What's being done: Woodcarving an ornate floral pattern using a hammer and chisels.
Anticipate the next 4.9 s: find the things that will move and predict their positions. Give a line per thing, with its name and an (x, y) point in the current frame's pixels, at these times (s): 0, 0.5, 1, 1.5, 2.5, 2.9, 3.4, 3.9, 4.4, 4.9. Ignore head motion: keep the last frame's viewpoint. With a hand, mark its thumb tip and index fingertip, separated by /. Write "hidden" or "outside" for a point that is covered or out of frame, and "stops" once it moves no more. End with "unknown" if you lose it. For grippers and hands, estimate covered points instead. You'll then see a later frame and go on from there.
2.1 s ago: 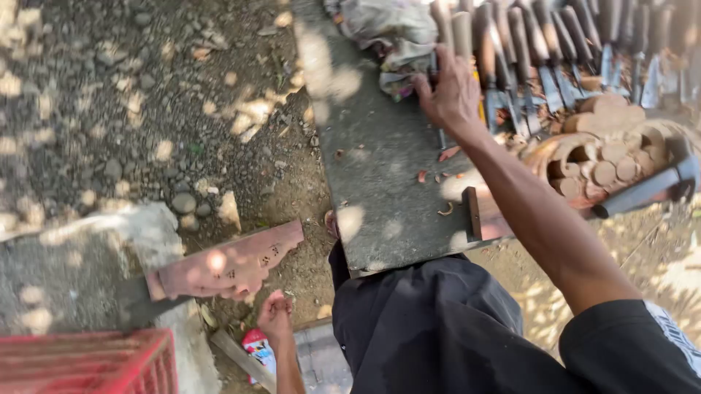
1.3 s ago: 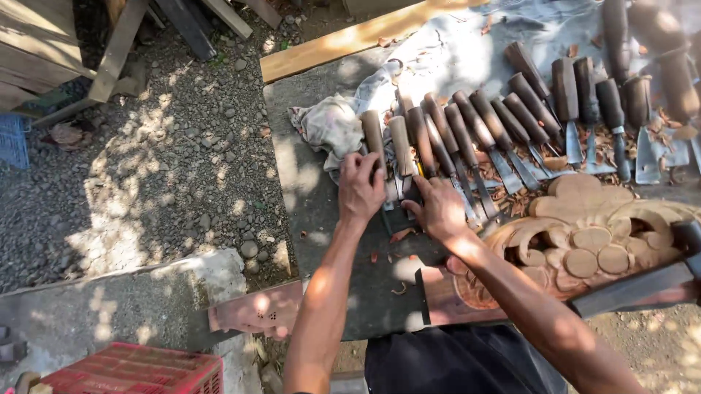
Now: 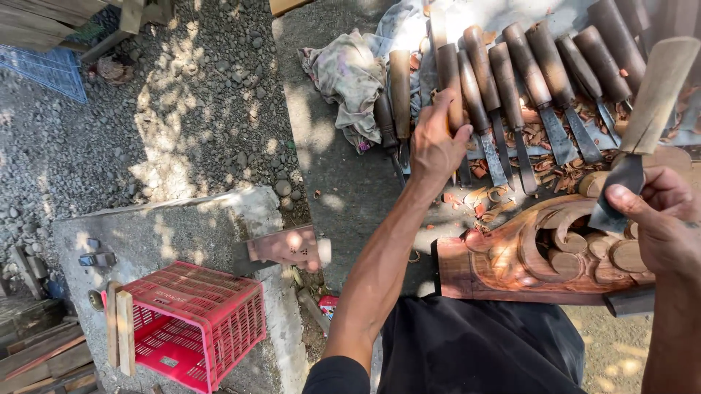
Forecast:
crumpled stained rag: (345, 82) (345, 82) (345, 82) (345, 82) (345, 82) (345, 82) (345, 82) (345, 95) (357, 98) (243, 159)
light blue cloth: (493, 22) (493, 22) (493, 22) (493, 22) (493, 22) (493, 22) (493, 22) (493, 22) (493, 22) (431, 119)
wide chisel with pale handle: (646, 126) (606, 86) (571, 24) (568, 7) (550, 26) (535, 31) (546, 51) (552, 64) (525, 79) (525, 79)
narrow chisel with brown handle: (451, 98) (434, 92) (457, 40) (476, 23) (451, 62) (467, 73) stops
yellow pencil: (446, 150) (446, 150) (446, 150) (446, 150) (449, 176) (444, 154) (457, 117) (438, 105) stops
pair of chisels, tan and dark handled: (394, 115) (394, 115) (394, 115) (394, 115) (394, 115) (394, 115) (394, 115) (387, 135) (367, 144) (231, 197)
left hand: (472, 126)/(448, 90) (441, 115)/(424, 64) (491, 91)/(468, 68) (513, 83)/(472, 35) (451, 113)/(446, 86) (429, 129)/(428, 123) (444, 99)/(435, 80) (403, 131)/(369, 83) (380, 138)/(355, 114) (238, 192)/(230, 174)
right hand: (615, 192)/(626, 193) (578, 150)/(592, 146) (528, 86)/(564, 26) (520, 56)/(550, 5) (520, 65)/(553, 11) (513, 68)/(539, 16) (523, 79)/(552, 31) (530, 81)/(559, 33) (418, 182)/(408, 117) (485, 115)/(490, 108)

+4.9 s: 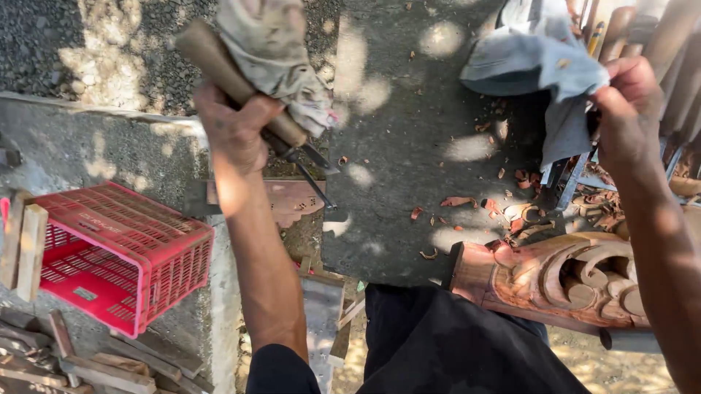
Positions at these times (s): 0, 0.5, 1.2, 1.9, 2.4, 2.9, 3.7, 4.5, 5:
claw hammer: (635, 340) (635, 340) (635, 340) (635, 340) (635, 340) (646, 278) (570, 280) stops
crumpled stained rag: (274, 55) (304, 53) (418, 45) outside outside stops
light blue cloth: (542, 71) (515, 50) (517, 50) outside stops
pair of chisels, tan and dark handled: (261, 107) (277, 109) (382, 104) outside outside stops
left hand: (273, 103)/(264, 74) (282, 115)/(264, 55) (395, 99)/(396, 63) outside outside (638, 330)/(672, 288) outside outside outside
right hand: (584, 84)/(592, 76) (530, 93)/(538, 46) (540, 40)/(541, 18) outside (692, 371)/(697, 360) outside outside outside outside

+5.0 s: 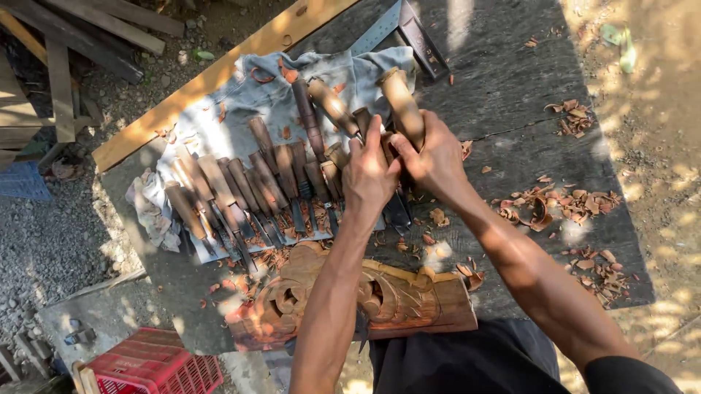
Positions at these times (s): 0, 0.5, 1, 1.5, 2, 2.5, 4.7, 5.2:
small metal nails: hidden hidden (466, 142) (453, 191) (442, 236) (305, 375) hidden hidden
left hand: (396, 163)/(374, 116) (426, 143)/(424, 137) (453, 143)/(443, 157) (456, 167)/(459, 166) (433, 250)/(436, 245) outside/(287, 386) (340, 378)/(340, 377) (331, 370)/(330, 368)
right hand: (395, 137)/(414, 115) (423, 171)/(444, 126) (496, 167)/(502, 156) (509, 175)/(513, 164) (454, 228)/(448, 230) (315, 365)/(308, 360) unknown

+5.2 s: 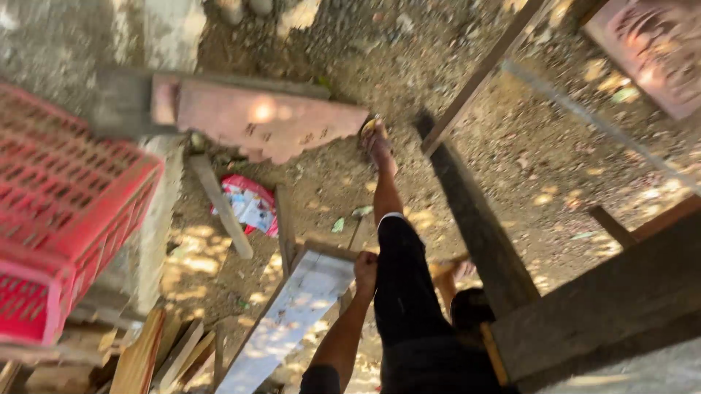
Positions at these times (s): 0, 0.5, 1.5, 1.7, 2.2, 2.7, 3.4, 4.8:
left hand: (375, 260)/(375, 257) (398, 241)/(399, 242) outside outside outside outside outside outside

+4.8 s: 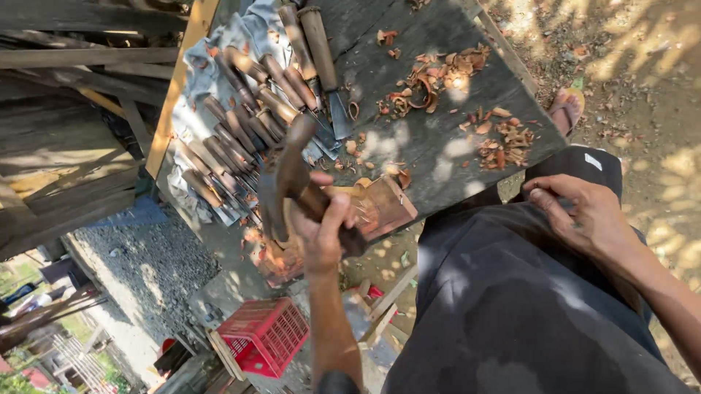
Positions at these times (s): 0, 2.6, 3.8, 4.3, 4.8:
claw hammer: (301, 192) (296, 273) (409, 173) (410, 156) (420, 181)
left hand: (341, 197)/(326, 181) (280, 284)/(285, 285) (433, 189)/(429, 166) (441, 170)/(440, 144) (445, 193)/(447, 172)
right hand: (536, 195)/(530, 185) (420, 203)/(427, 183) (487, 168)/(484, 163) (490, 162)/(486, 158) (520, 167)/(514, 165)

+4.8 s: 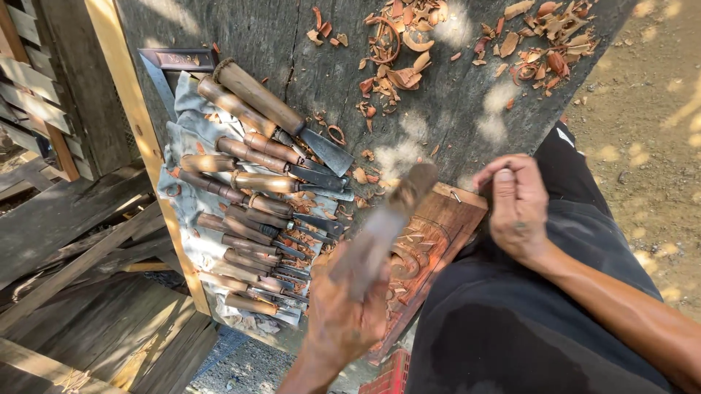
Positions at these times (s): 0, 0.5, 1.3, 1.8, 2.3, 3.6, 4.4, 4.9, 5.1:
claw hammer: (378, 235) (427, 237) (422, 218) (429, 168) (430, 158) (393, 175) (415, 172) (414, 164) (414, 181)
left hand: (387, 267)/(376, 236) (430, 274)/(426, 240) (409, 252)/(419, 227) (415, 206)/(419, 173) (412, 208)/(419, 176) (390, 228)/(374, 171) (410, 217)/(411, 189) (417, 212)/(418, 178) (416, 221)/(415, 202)
right hand: (497, 171)/(488, 170) (492, 170)/(487, 168) (460, 153)/(456, 149) (457, 162)/(455, 155) (452, 170)/(453, 169) (390, 229)/(377, 222) (387, 228)/(376, 214) (392, 228)/(374, 206) (392, 226)/(371, 208)

